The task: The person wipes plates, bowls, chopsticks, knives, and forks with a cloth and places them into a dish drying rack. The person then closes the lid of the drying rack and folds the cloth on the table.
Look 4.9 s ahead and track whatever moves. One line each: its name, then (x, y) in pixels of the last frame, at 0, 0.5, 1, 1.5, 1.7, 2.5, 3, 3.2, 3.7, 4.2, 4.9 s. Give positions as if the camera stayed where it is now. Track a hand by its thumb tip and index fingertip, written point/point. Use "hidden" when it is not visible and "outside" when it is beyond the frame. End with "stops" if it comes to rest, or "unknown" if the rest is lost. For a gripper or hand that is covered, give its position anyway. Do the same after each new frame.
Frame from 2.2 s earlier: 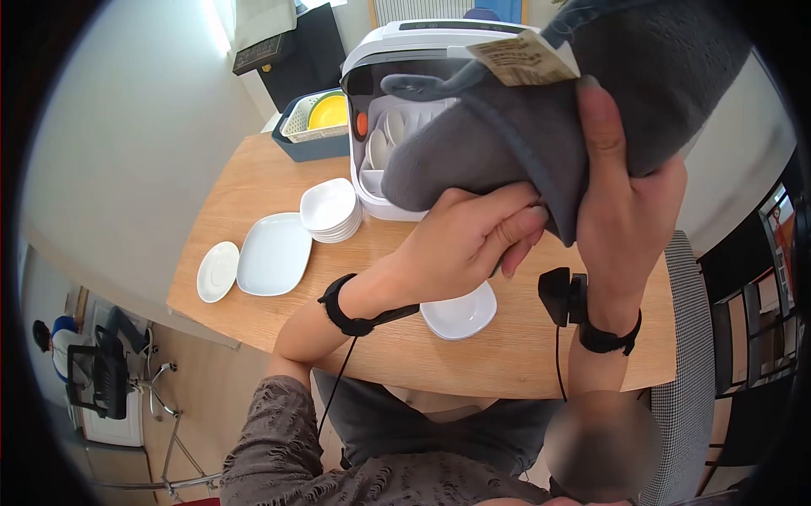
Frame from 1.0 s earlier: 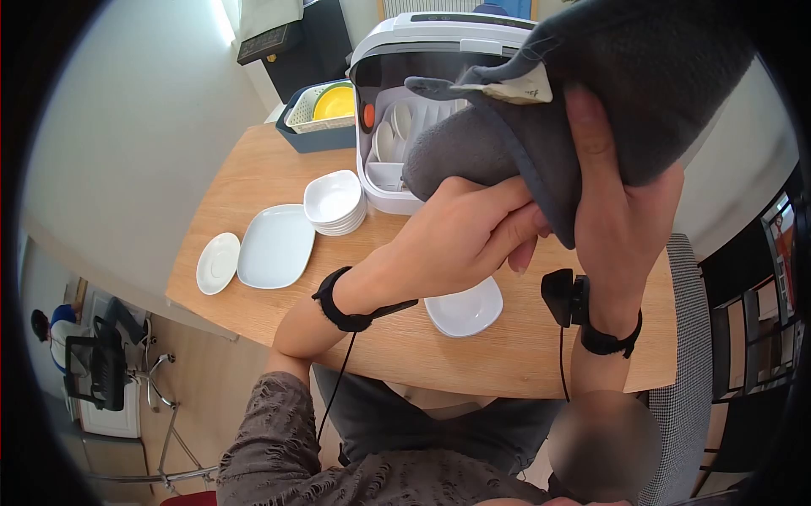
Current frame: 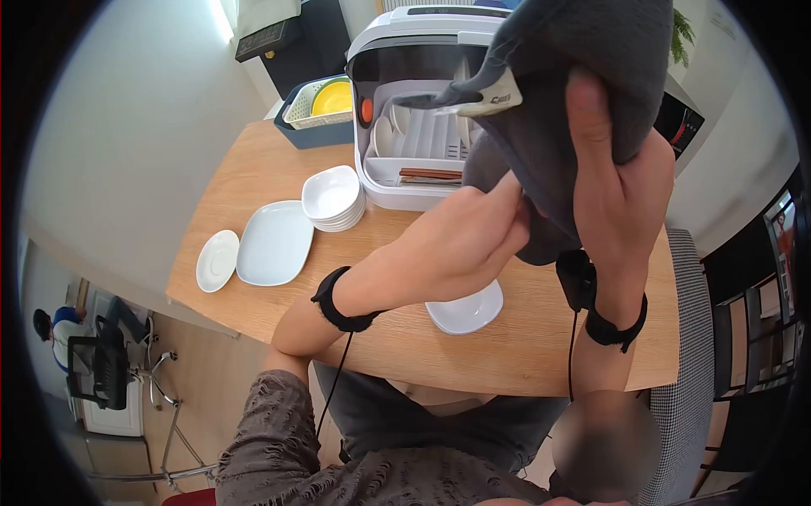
gray cloth: (564, 108) (573, 119) (583, 159) (588, 114) (580, 115) (602, 124) (474, 173) (526, 164) (686, 163) (669, 164) (648, 154)
metal fork: hidden (600, 92) hidden hidden hidden (513, 143) (295, 125) (288, 101) (500, 156) (482, 179) (475, 180)
left hand: (523, 221)/(525, 210) (497, 236)/(520, 243) (522, 253)/(537, 242) (519, 241)/(529, 248) (518, 243)/(528, 250) (527, 198)/(539, 208) (332, 119)/(356, 84) (260, 74)/(291, 60) (466, 157)/(462, 155) (467, 184)/(462, 174) (476, 278)/(480, 255)
right hand: (563, 87)/(563, 95) (625, 111)/(579, 89) (658, 131)/(616, 99) (643, 99)/(592, 74) (599, 95)/(566, 91) (674, 108)/(618, 89) (464, 146)/(484, 155) (542, 103)/(564, 129) (762, 118)/(755, 145) (749, 112)/(742, 132) (739, 114)/(721, 110)

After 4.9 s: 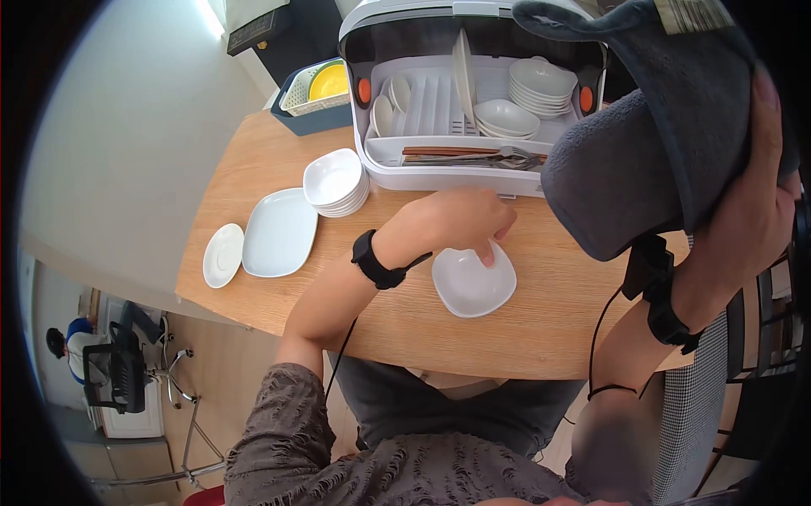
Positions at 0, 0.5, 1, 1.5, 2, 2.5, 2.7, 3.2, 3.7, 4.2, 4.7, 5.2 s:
gray cloth: (665, 126) (617, 126) (587, 120) (598, 91) (599, 90) (485, 172) (499, 157) (501, 149) (509, 135) (504, 143) (506, 135) (499, 128)
small white square bowl: (474, 277) (476, 266) (456, 207) (472, 176) (446, 162) (436, 163) (432, 163) (423, 164) (429, 134) (412, 153) (435, 117) (427, 90)
left hand: (487, 259)/(490, 235) (487, 235)/(491, 225) (459, 154)/(466, 143) (479, 125)/(471, 107) (472, 116)/(458, 95) (466, 138)/(466, 92) (459, 131)/(462, 93) (458, 111)/(455, 97) (472, 115)/(455, 92) (472, 128)/(454, 105) (455, 100)/(454, 84) (433, 84)/(424, 58)

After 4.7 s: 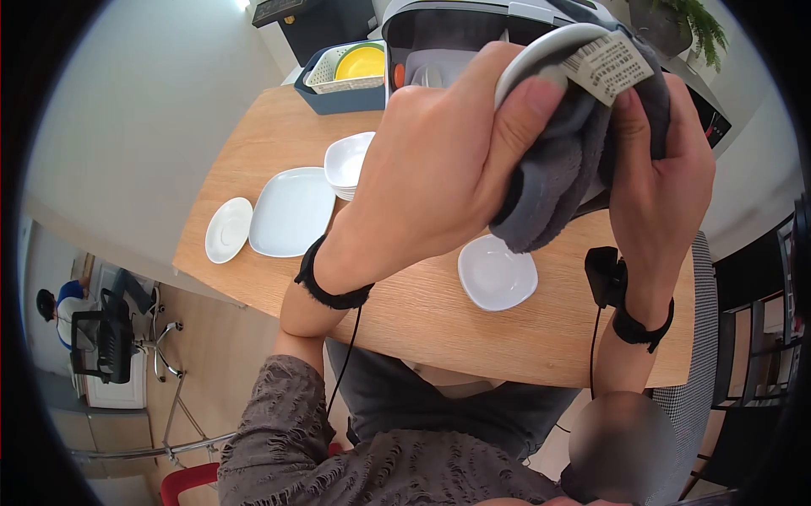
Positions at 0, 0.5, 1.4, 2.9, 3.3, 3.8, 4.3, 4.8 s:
gray cloth: (577, 139) (585, 132) (576, 137) (707, 103) (737, 128) (745, 126) (739, 119) (729, 112)
small white square bowl: (566, 108) (550, 78) (551, 100) (510, 39) (523, 92) (547, 112) (554, 114) (556, 128)
left hand: (561, 96)/(536, 79) (540, 74)/(525, 46) (531, 101)/(520, 72) (469, 27)/(469, 37) (491, 93)/(491, 73) (523, 122)/(514, 74) (532, 118)/(531, 115) (542, 121)/(536, 117)
right hand: (617, 85)/(612, 67) (649, 94)/(639, 68) (608, 81)/(603, 71) (764, 107)/(752, 92) unknown

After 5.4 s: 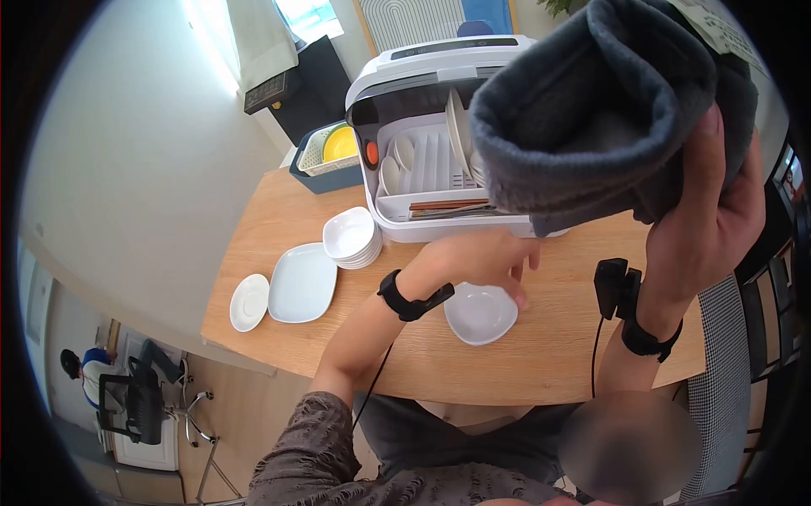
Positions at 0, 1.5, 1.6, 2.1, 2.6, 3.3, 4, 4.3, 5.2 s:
gray cloth: (608, 114) (573, 128) (585, 125) (593, 129) (615, 102) (483, 222) (490, 159) (493, 140) (686, 121)
small white square bowl: (482, 310) (494, 226) (495, 216) (492, 226) (494, 231) (526, 240) (493, 170) (467, 100) (496, 132)
left hand: (524, 305)/(525, 271) (474, 197)/(469, 180) (466, 200)/(461, 183) (481, 188)/(476, 173) (479, 198)/(474, 184) (491, 208)/(481, 181) (457, 145)/(446, 117) (443, 133)/(437, 115) (476, 142)/(483, 137)
right hand: (709, 128)/(696, 88) (627, 83)/(616, 65) (651, 82)/(637, 60) (653, 88)/(639, 65) (670, 84)/(679, 74) (511, 144)/(502, 130) (500, 135)/(516, 106) (506, 120)/(517, 93) (767, 127)/(748, 83)

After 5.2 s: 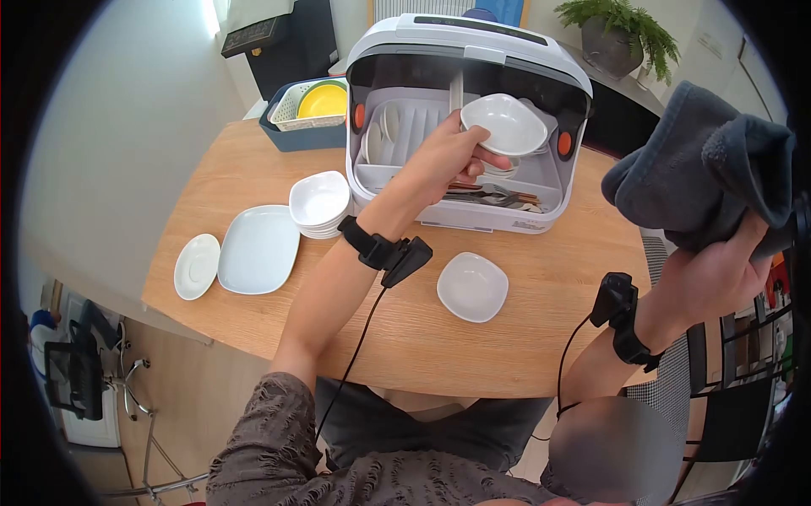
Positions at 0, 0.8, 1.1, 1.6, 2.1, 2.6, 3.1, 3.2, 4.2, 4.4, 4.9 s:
gray cloth: (703, 171) (702, 178) (698, 183) (690, 181) (691, 190) (689, 189) (681, 189) (678, 184) (672, 149) (607, 231) (532, 213)
small white square bowl: (504, 124) (495, 150) (490, 149) (490, 149) (490, 149) (490, 149) (490, 149) (490, 149) hidden hidden hidden
small white square bowl: (473, 287) (473, 287) (473, 287) (473, 287) (472, 285) (473, 272) (469, 281) (470, 290) (467, 172) (479, 218) (483, 224)
left hand: (489, 129)/(492, 125) (494, 157)/(491, 155) (503, 177)/(495, 166) (479, 276)/(486, 252) (473, 265)/(482, 251) (465, 257)/(473, 240) (470, 245)/(472, 238) (474, 256)/(479, 246) (464, 103)/(445, 92) (507, 162)/(491, 143) (503, 187)/(509, 159)
right hand: (768, 200)/(760, 162) (761, 217)/(762, 182) (710, 187)/(754, 185) (708, 195)/(748, 193) (760, 229)/(761, 182) (752, 212)/(752, 171) (756, 212)/(748, 170) (746, 212)/(740, 170) (730, 200)/(725, 159) (649, 221)/(621, 147) (529, 217)/(534, 136)

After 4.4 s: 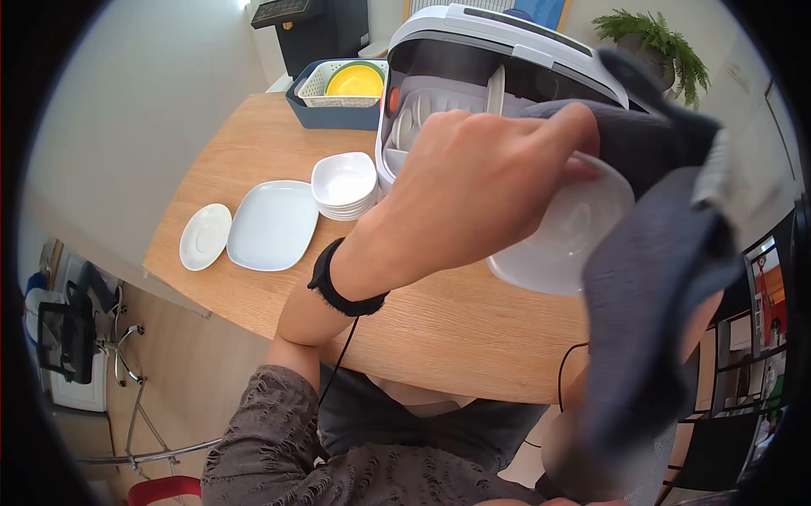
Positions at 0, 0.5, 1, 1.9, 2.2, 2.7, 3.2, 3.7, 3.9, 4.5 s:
gray cloth: (659, 253) (590, 225) (582, 229) (569, 219) (565, 220) (555, 212) (571, 189) (601, 170) (601, 166) (601, 179)
small white square bowl: (560, 224) (560, 230) (559, 236) (556, 231) (553, 228) (545, 223) (564, 141) (598, 153) (589, 122) (535, 107)
left hand: (575, 169)/(565, 147) (575, 195)/(593, 168) (581, 209)/(582, 155) (563, 197)/(574, 130) (552, 190)/(572, 120) (523, 177)/(553, 120) (560, 110)/(550, 70) (560, 157)/(557, 129) (577, 139)/(559, 112) (532, 132)/(548, 124)
right hand: (699, 250)/(680, 174) (588, 228)/(601, 148) (595, 212)/(593, 171) (567, 200)/(588, 170) (564, 198)/(586, 172) (557, 195)/(575, 169) (596, 175)/(623, 139) (614, 160)/(631, 144) (624, 155)/(637, 140) (637, 161)/(639, 153)

